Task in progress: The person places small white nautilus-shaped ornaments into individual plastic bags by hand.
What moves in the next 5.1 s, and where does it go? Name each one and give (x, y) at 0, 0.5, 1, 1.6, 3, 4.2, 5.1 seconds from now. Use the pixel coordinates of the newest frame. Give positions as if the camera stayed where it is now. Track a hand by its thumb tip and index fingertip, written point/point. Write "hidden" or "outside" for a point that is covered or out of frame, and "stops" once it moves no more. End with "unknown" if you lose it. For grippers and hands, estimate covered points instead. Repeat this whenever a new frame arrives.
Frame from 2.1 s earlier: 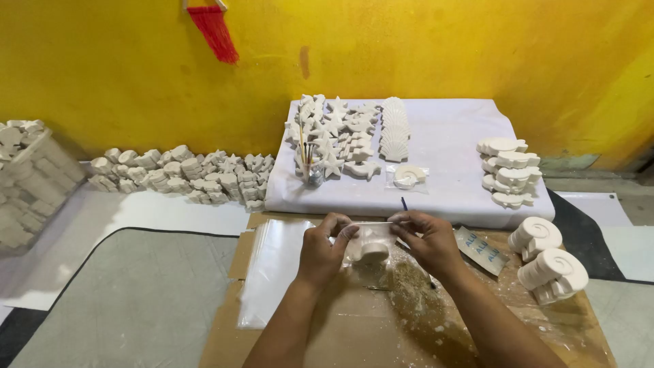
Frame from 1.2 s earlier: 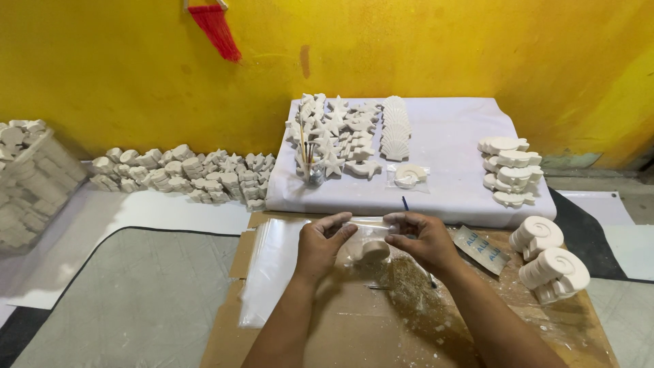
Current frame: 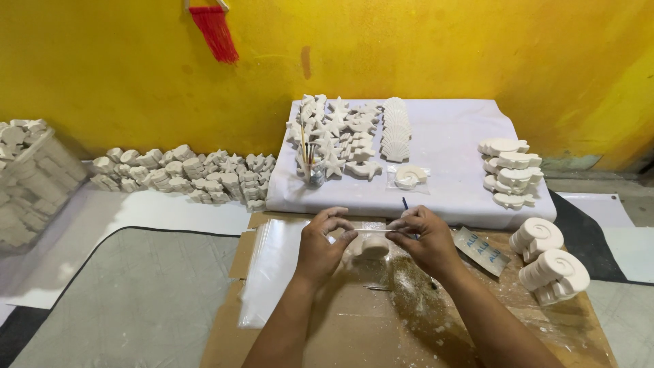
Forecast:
left hand: (356, 233)/(352, 229) (346, 228)/(344, 219) (359, 235)/(349, 224) (357, 239)/(351, 231) (369, 238)/(361, 233) (356, 231)/(349, 211) (354, 218)/(356, 232)
right hand: (390, 236)/(392, 226) (391, 232)/(394, 219) (379, 253)/(381, 228) (379, 240)/(379, 234) (375, 237)/(373, 228) (372, 234)/(371, 228) (379, 229)/(372, 237)

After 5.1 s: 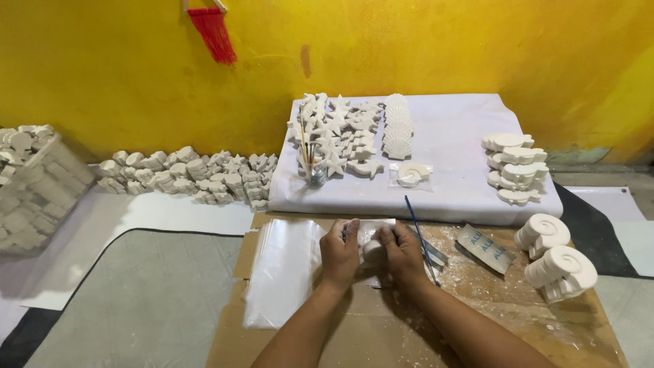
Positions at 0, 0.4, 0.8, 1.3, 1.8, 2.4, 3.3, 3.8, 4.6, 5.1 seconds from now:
white nautilus ornament in a clear bag: (372, 245) (371, 248) (371, 249) (365, 250) (357, 249) (359, 248) (374, 250) (372, 249) (366, 250) (367, 247)
left hand: (356, 218)/(358, 232) (347, 222)/(352, 233) (345, 223)/(350, 233) (353, 216)/(353, 226) (346, 219)/(342, 221) (355, 244)/(344, 226) (353, 230)/(358, 226) (370, 242)/(364, 231) (363, 234)/(362, 233) (364, 253)/(363, 237)
right hand: (381, 228)/(374, 237) (381, 231)/(374, 242) (381, 231)/(372, 244) (383, 227)/(386, 215) (367, 245)/(374, 226) (372, 244)/(375, 233) (386, 233)/(382, 228) (388, 235)/(377, 231) (374, 243)/(375, 234) (372, 248)/(373, 237)

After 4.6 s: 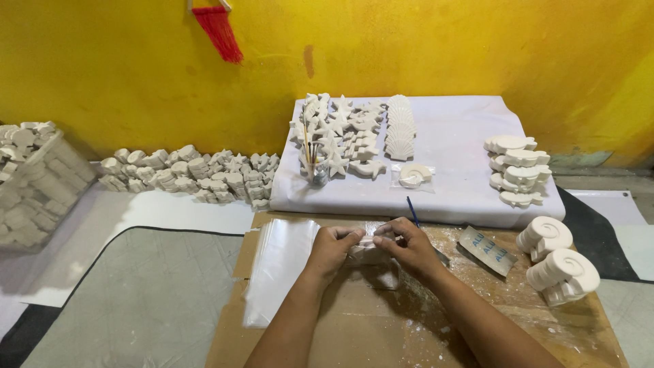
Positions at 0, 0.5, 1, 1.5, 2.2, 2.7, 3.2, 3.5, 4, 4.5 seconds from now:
white nautilus ornament in a clear bag: (368, 248) (368, 245) (369, 245) (369, 240) (370, 245) (414, 174) stops
left hand: (365, 232)/(364, 231) (366, 250)/(365, 235) (363, 238)/(362, 238) (377, 253)/(368, 233) (380, 244)/(371, 237) (367, 225)/(353, 221) (365, 222)/(349, 218) (366, 223)/(349, 220) (364, 225)/(349, 219) (320, 230)/(293, 218)
right hand: (376, 241)/(377, 232) (374, 246)/(374, 235) (372, 255)/(371, 236) (375, 250)/(375, 237) (377, 246)/(379, 242) (422, 163)/(430, 173) (417, 158)/(429, 173) (420, 164)/(431, 179) (425, 157)/(440, 177) (428, 172)/(444, 171)

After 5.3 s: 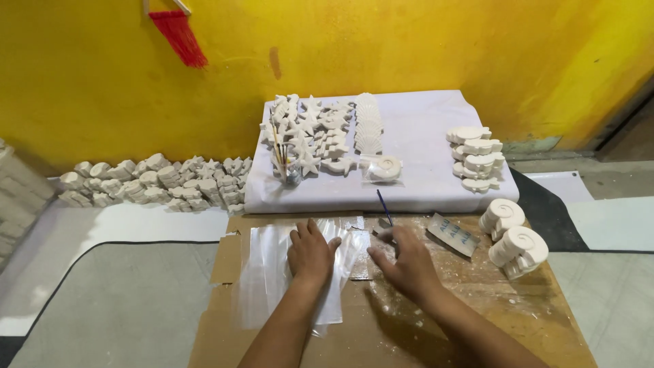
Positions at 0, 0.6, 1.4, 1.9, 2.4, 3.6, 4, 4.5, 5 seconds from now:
white nautilus ornament: (525, 245) (526, 246) (387, 240) (360, 243) (374, 245) (382, 226) (381, 221) (377, 226) (377, 230)
clear plastic bag: (337, 264) (338, 268) (327, 267) (328, 269) (333, 278) (337, 281) stops
left hand: (340, 239)/(309, 222) (317, 235)/(289, 226) (320, 238)/(299, 223) (338, 241)/(329, 240) (348, 239)/(346, 231) (361, 254)/(353, 248) (362, 255)/(355, 243) (358, 250)/(348, 240) (361, 244)/(353, 245)
right hand: (368, 253)/(378, 242) (462, 220)/(482, 207) (371, 258)/(381, 229) (362, 235)/(344, 228) (358, 241)/(357, 219) (387, 218)/(394, 203) (381, 217)/(387, 201) (377, 228)/(386, 208) (372, 230)/(380, 211)

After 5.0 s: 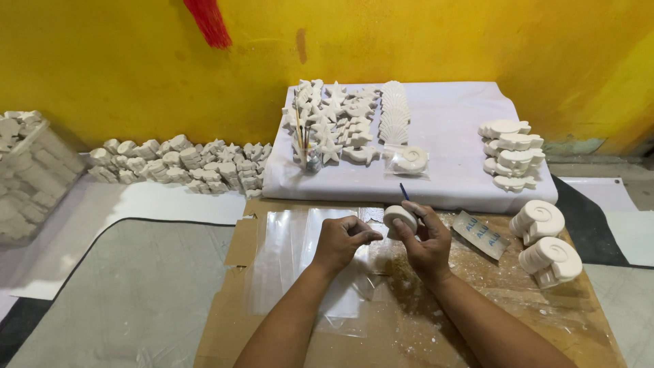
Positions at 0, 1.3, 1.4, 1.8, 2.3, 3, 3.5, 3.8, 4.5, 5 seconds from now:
white nautilus ornament: (400, 222) (386, 231) (386, 232) (386, 235) (390, 234) (378, 233) (374, 231) (375, 223) (381, 223) (381, 227)
clear plastic bag: (355, 272) (362, 274) (363, 274) (363, 275) (367, 274) (363, 275) (360, 274) (363, 269) (374, 266) (378, 267)
left hand: (383, 235)/(373, 235) (371, 217)/(370, 242) (373, 217)/(371, 242) (372, 218)/(368, 245) (389, 235)/(383, 237) (380, 230)/(375, 230) (380, 223)/(374, 224) (378, 219)/(373, 215) (385, 233)/(380, 223) (387, 234)/(384, 229)
right hand: (395, 221)/(405, 202) (385, 223)/(393, 211) (384, 222)/(392, 211) (381, 226)/(390, 217) (385, 219)/(394, 215) (384, 225)/(382, 214) (382, 229)/(386, 215) (379, 229)/(382, 211) (408, 212)/(401, 202) (404, 211)/(397, 214)

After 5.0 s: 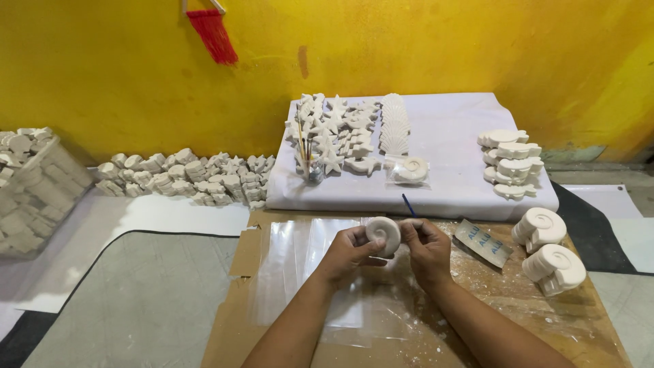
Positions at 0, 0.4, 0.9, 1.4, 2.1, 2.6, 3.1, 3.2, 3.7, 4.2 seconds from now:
white nautilus ornament: (382, 236) (385, 249) (372, 233) (382, 226) (371, 245) (384, 248) (397, 231) (397, 231) (400, 249) (408, 265)
clear plastic bag: (380, 276) (383, 281) (375, 265) (382, 253) (376, 258) (390, 234) (396, 220) (397, 214) (397, 212) (408, 218)
left hand: (389, 243)/(385, 238) (394, 245)/(389, 241) (378, 230)/(372, 224) (367, 219)/(379, 218) (357, 218)/(369, 217) (362, 216)/(366, 210) (396, 253)/(389, 241) (395, 250)/(389, 239) (401, 259)/(398, 246) (410, 277)/(408, 260)
right hand: (404, 220)/(398, 224) (409, 218)/(402, 224) (370, 249)/(372, 244) (379, 238)/(380, 238) (364, 253)/(370, 250) (381, 234)/(384, 235) (396, 220)/(399, 216) (397, 217)/(398, 214) (409, 206)/(409, 211) (426, 201)/(422, 205)

